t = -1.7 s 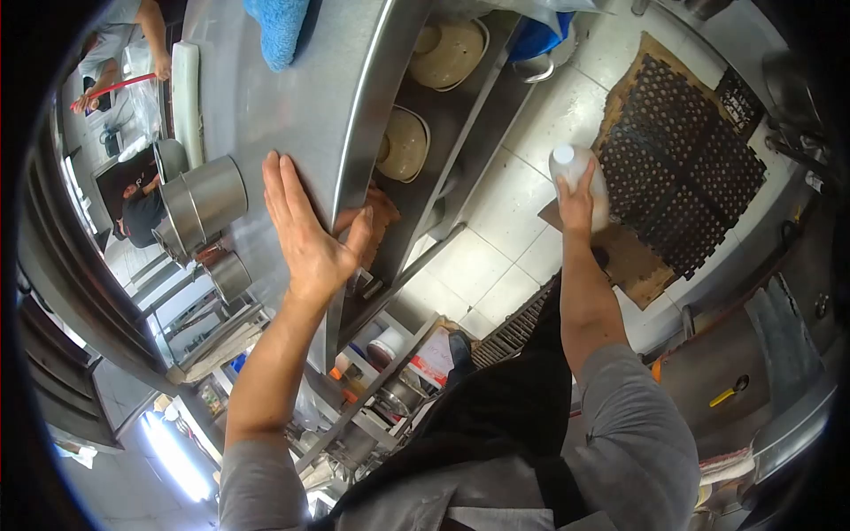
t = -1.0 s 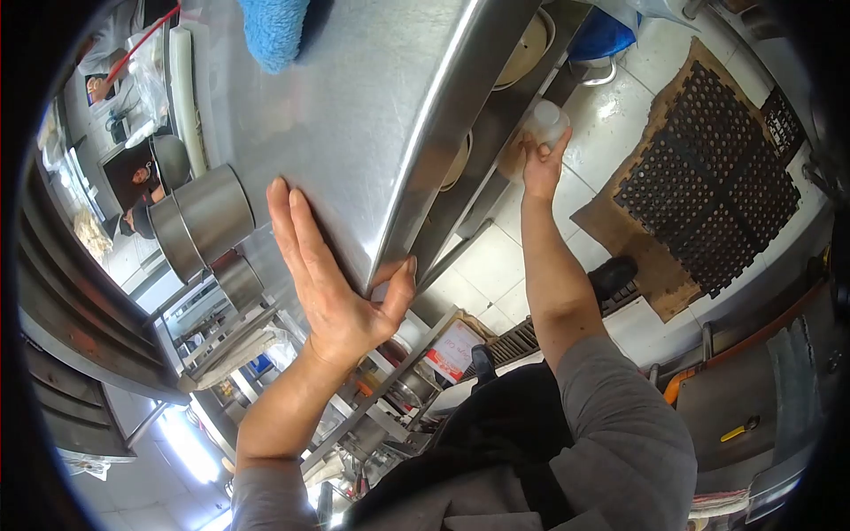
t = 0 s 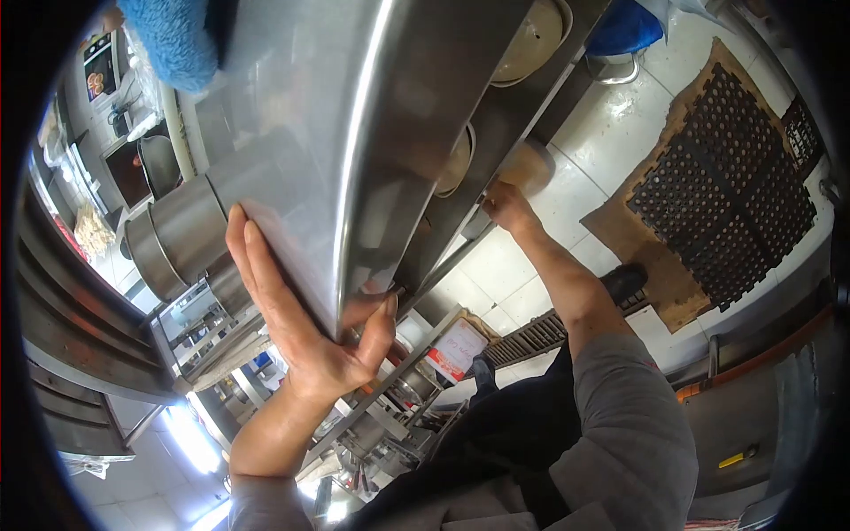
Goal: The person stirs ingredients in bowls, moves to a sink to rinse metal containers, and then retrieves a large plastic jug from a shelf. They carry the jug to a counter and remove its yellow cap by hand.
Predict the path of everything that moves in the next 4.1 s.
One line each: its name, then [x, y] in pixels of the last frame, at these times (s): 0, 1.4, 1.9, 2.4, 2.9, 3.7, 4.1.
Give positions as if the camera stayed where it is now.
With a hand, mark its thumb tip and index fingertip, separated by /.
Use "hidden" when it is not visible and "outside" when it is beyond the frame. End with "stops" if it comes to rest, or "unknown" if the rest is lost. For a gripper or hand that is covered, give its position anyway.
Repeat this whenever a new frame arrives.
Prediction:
left hand: [374, 296]/[246, 223] [368, 332]/[212, 268] unknown
right hand: [488, 203]/[484, 188] [700, 485]/[699, 484] unknown

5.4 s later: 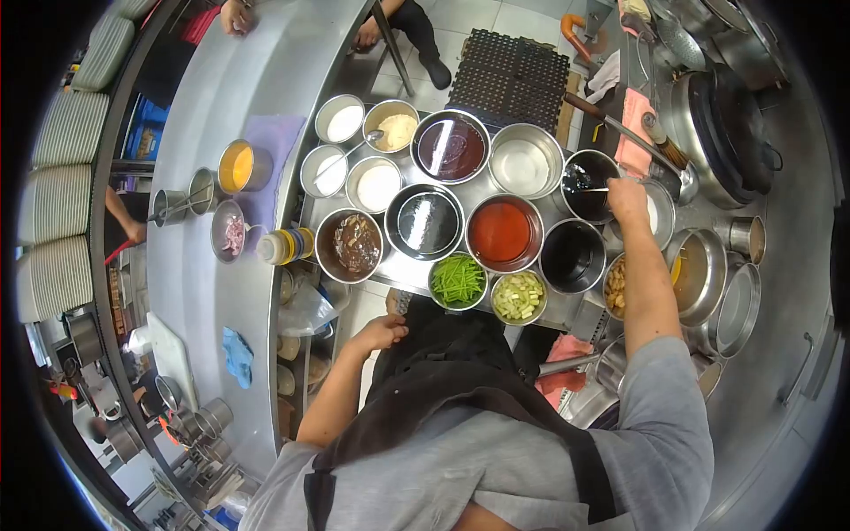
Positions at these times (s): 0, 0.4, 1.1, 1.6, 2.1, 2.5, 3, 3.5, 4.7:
small metal sauce spoon: [594, 190] [595, 184] [606, 212] [608, 215] [593, 211] [586, 183] [566, 188] stops
long steel ladle with wooden handle: [584, 489] [584, 489] [584, 489] [584, 489] [584, 489] [584, 489] [584, 489] [591, 485] [686, 430]
left hand: [406, 328]/[403, 319] [449, 307]/[451, 295] [617, 221]/[615, 233] [607, 202]/[613, 222] [567, 234]/[569, 255] [459, 325]/[468, 318] [414, 318]/[429, 307] [464, 357]/[471, 349] [641, 392]/[629, 392]
right hand: [613, 186]/[613, 185] [609, 174]/[613, 172] [622, 229]/[613, 241] [623, 235]/[613, 244] [601, 216]/[600, 213] [574, 175]/[575, 182] [558, 234]/[573, 220] [589, 498]/[595, 503] [644, 467]/[655, 463]

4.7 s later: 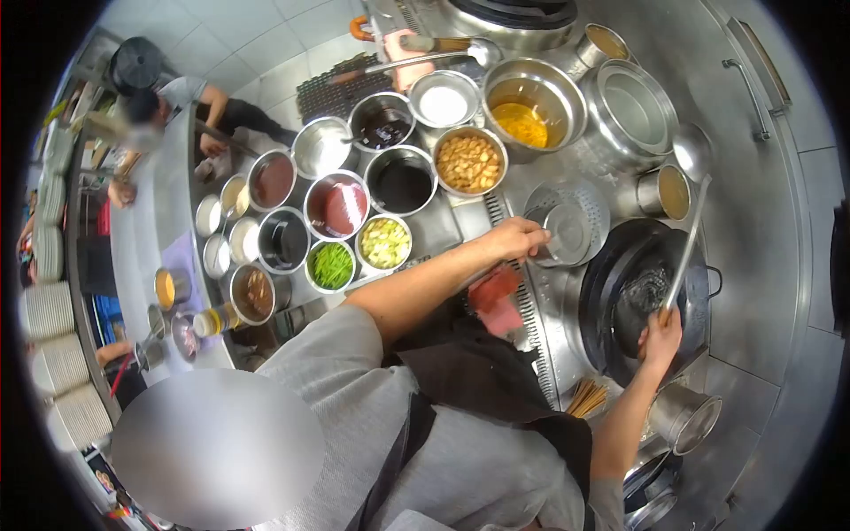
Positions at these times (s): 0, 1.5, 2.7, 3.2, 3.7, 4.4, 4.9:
long steel ladle with wooden handle: [688, 246] [649, 167] [642, 397] [650, 396] [685, 211] [680, 194] [680, 169]
left hand: [549, 233]/[545, 245] [608, 163]/[602, 160] [593, 181]/[594, 179] [570, 214]/[577, 192] [589, 174]/[579, 175] [613, 159]/[616, 153] [602, 162]/[600, 162]
right hand: [654, 310]/[667, 297] [650, 215]/[650, 212] [585, 443]/[604, 437] [596, 440]/[617, 429] [666, 262]/[679, 245] [665, 261]/[666, 250] [661, 233]/[673, 221]

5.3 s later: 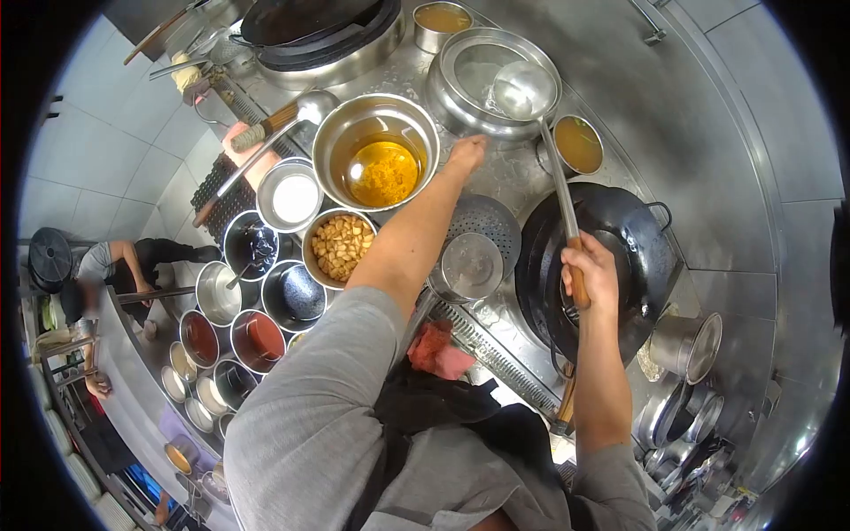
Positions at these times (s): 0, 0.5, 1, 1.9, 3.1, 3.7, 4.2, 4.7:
long steel ladle with wooden handle: [558, 179] [616, 265] [627, 393] [584, 421] [525, 491] stops
blue cleaning cloth: hidden hidden hidden outside outside outside [290, 523] [280, 519]
left hand: [484, 141]/[489, 137] [479, 164]/[479, 157] [454, 275]/[442, 248] [360, 438]/[357, 437] [310, 462]/[307, 454] outside [292, 519]/[284, 525] unknown
right hand: [567, 250]/[568, 229] [596, 354]/[611, 329] [599, 432]/[614, 418] [589, 416]/[600, 403] [428, 433]/[421, 421] [372, 447]/[373, 439] outside outside

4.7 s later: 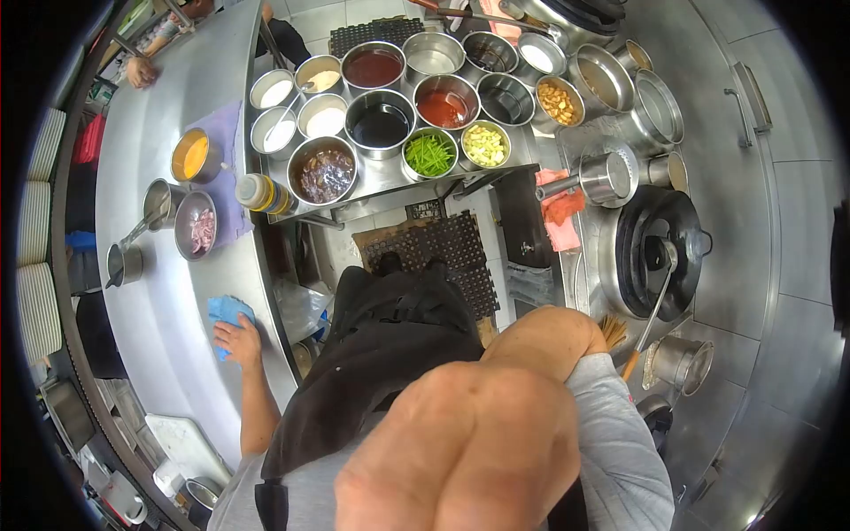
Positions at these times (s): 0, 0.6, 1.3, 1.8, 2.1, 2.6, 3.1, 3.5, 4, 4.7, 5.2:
blue cleaning cloth: [231, 328] [224, 308] [225, 321] [225, 321] [225, 321] [225, 321] [225, 321] [225, 321] [225, 321] [225, 321] hidden
round steel container: [260, 495] [260, 495] [260, 495] [260, 495] [260, 495] [260, 495] [260, 495] [255, 480] outside outside outside
round steel container: [270, 474] [270, 474] [270, 474] [270, 474] [270, 474] [270, 474] [270, 474] [271, 475] outside outside outside
right hand: outside [452, 244]/[447, 239] [494, 298]/[491, 293] [512, 273]/[507, 271] [486, 285]/[488, 284] [410, 365]/[407, 360] [311, 509]/[308, 496] [254, 476]/[267, 470] outside outside outside

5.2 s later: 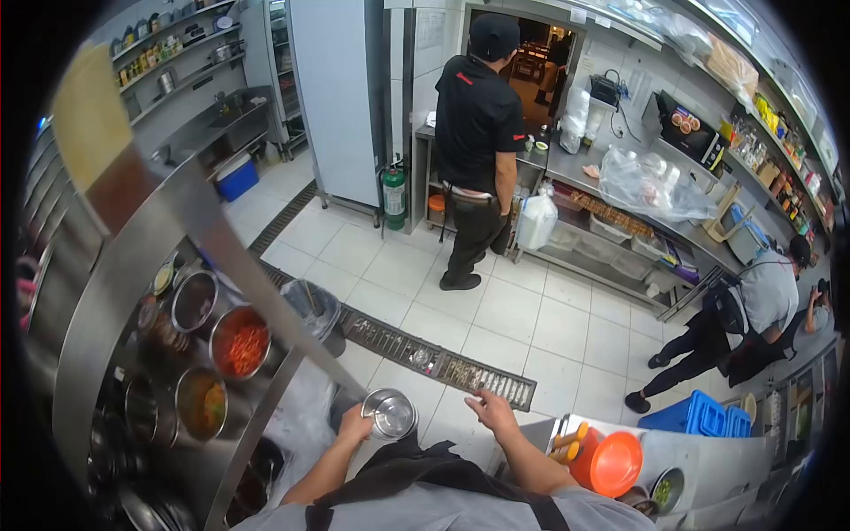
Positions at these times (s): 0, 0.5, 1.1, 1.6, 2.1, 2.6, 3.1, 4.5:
round steel container: [389, 414] [403, 316] [349, 284] [292, 233] [262, 231] [261, 229] [221, 162] [228, 119]
round steel container: [389, 427] [409, 333] [358, 296] [301, 244] [268, 241] [241, 198] [224, 169] [255, 96]
left hand: [373, 411]/[371, 407] [384, 320]/[385, 316] [340, 296]/[332, 298] [283, 240]/[279, 242] [254, 233]/[248, 237] [256, 234]/[254, 240] [217, 161]/[213, 164] [228, 119]/[227, 120]
right hand: [467, 398]/[477, 394] [501, 371]/[508, 372] [470, 274]/[468, 274] [373, 212]/[375, 212] [356, 186]/[361, 186] [293, 146]/[296, 148] [283, 137]/[285, 138] [255, 91]/[263, 94]

